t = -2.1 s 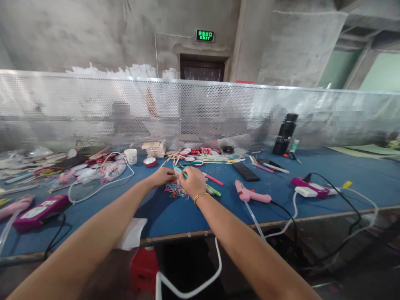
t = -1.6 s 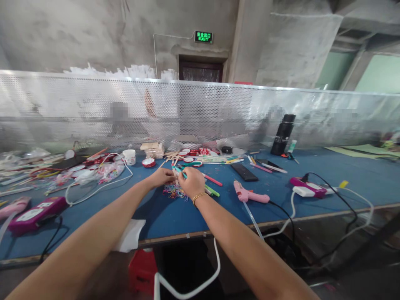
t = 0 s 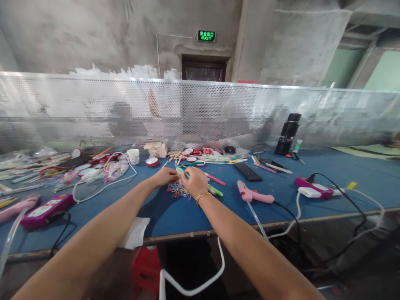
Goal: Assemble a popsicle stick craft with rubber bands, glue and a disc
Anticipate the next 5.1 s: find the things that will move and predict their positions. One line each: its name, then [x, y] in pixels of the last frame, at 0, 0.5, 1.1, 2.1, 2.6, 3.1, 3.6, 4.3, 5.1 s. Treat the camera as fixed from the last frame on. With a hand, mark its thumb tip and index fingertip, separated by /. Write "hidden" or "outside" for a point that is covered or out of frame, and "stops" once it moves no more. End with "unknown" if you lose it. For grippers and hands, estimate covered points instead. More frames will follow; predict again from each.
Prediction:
teal marker pen: [184, 173] [185, 172] [184, 174] [185, 174] [186, 173] [185, 173] [195, 166] [216, 179] [211, 180]
right hand: [184, 172]/[186, 175] [184, 172]/[186, 175] [184, 173]/[185, 176] [184, 173]/[186, 177] [184, 173]/[187, 177] [184, 173]/[186, 177] [194, 166]/[193, 168] [223, 178]/[222, 177] [217, 180]/[216, 179]

